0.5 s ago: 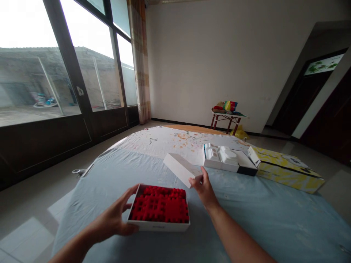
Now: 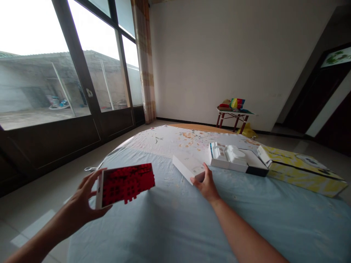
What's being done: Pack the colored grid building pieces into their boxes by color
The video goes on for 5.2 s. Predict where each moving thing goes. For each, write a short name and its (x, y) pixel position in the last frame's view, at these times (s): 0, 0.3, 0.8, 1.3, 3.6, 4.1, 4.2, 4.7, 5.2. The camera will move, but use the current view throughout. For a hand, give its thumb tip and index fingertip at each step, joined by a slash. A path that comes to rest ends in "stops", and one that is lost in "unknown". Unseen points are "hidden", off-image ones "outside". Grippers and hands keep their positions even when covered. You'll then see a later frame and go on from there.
white phone box with dark logo: (124, 186) (126, 189) (139, 194) (139, 190) (132, 157) stops
white phone box cover: (188, 169) (188, 169) (188, 169) (189, 169) (109, 160) (109, 162) stops
bunch of red grid pieces: (127, 186) (133, 190) (152, 207) stops
white box with blue label: (218, 159) (218, 159) (218, 159) (218, 159) (218, 159) (218, 159) (218, 159) (216, 156) (208, 158)
white rectangular insert tray: (219, 151) (219, 151) (219, 151) (219, 151) (219, 151) (219, 151) (219, 151) (218, 149) (211, 152)
left hand: (111, 198)/(106, 169) (111, 201)/(113, 175) (126, 230)/(139, 209) (140, 190)/(134, 182) (109, 159)/(109, 159) unknown
right hand: (193, 177)/(204, 163) (193, 178)/(204, 163) (193, 178)/(205, 163) (193, 179)/(205, 163) (151, 183)/(164, 154) (198, 177)/(203, 161) (207, 175)/(211, 160) (221, 160)/(222, 154) (213, 165)/(212, 165)

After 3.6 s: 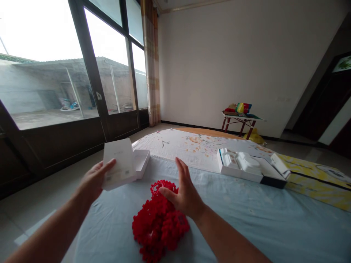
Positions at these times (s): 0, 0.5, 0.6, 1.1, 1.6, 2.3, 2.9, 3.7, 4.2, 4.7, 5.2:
white box with blue label: (228, 166) (228, 166) (228, 166) (227, 163) (219, 164) (202, 200) (165, 184) (177, 182) (167, 163) (176, 151) (171, 157)
white rectangular insert tray: (229, 159) (229, 159) (229, 159) (229, 156) (223, 158) (208, 186) (223, 183) (219, 193) (223, 188) (224, 188) (221, 186)
bunch of blue grid pieces: hidden hidden hidden hidden hidden (190, 176) (176, 179) (180, 196) stops
right hand: (164, 191)/(177, 160) (211, 186)/(216, 169) (220, 184)/(225, 168) (234, 167)/(234, 161) (225, 173)/(224, 172) (216, 195)/(213, 174) (232, 188)/(224, 183) (224, 198)/(220, 190) (227, 194)/(223, 185) stops

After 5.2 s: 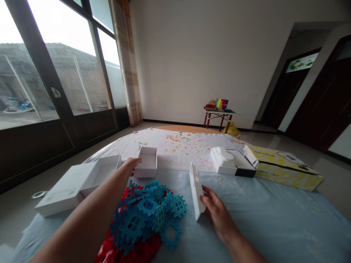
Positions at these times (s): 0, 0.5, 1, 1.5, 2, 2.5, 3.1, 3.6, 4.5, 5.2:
white box with blue label: (146, 162) (140, 166) (135, 168) (131, 169) stops
white rectangular insert tray: (196, 191) (185, 177) (175, 173) (167, 171) (148, 168) (152, 166) stops
plain white box: (225, 167) (225, 167) (225, 167) (225, 167) (225, 167) (225, 167) (225, 167) (225, 167) (201, 174) (157, 213)
white molded insert with round bump: (223, 156) (223, 156) (223, 156) (223, 156) (223, 156) (221, 155) (221, 155) (220, 195) (229, 204) (229, 204)
bunch of lime green grid pieces: hidden hidden hidden hidden hidden hidden hidden (224, 157) (202, 161) (176, 217)
left hand: (145, 158)/(144, 159) (139, 163)/(137, 158) (136, 171)/(133, 171) (131, 180)/(127, 186) (128, 180)/(127, 187) (132, 174)/(135, 174) (188, 215)/(193, 221) (215, 246)/(221, 248) (185, 199)/(186, 193) (170, 209)/(169, 202)
right hand: (203, 196)/(200, 188) (196, 177)/(190, 175) (190, 164)/(183, 171) (178, 174)/(175, 170) (160, 170)/(158, 165) (216, 156)/(218, 150) (223, 166)/(230, 154) (234, 201)/(230, 183) (219, 183)/(218, 184) (208, 220)/(201, 203)

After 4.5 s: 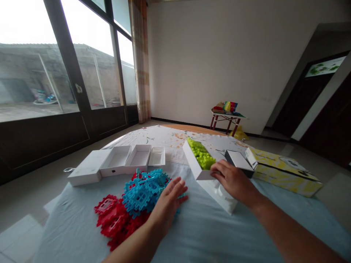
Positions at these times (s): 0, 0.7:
plain white box: (199, 165) (159, 188)
bunch of lime green grid pieces: (201, 155) (174, 194)
left hand: (183, 181)/(185, 179) (170, 184)/(170, 183)
right hand: (214, 174)/(212, 174) (200, 199)/(196, 187)

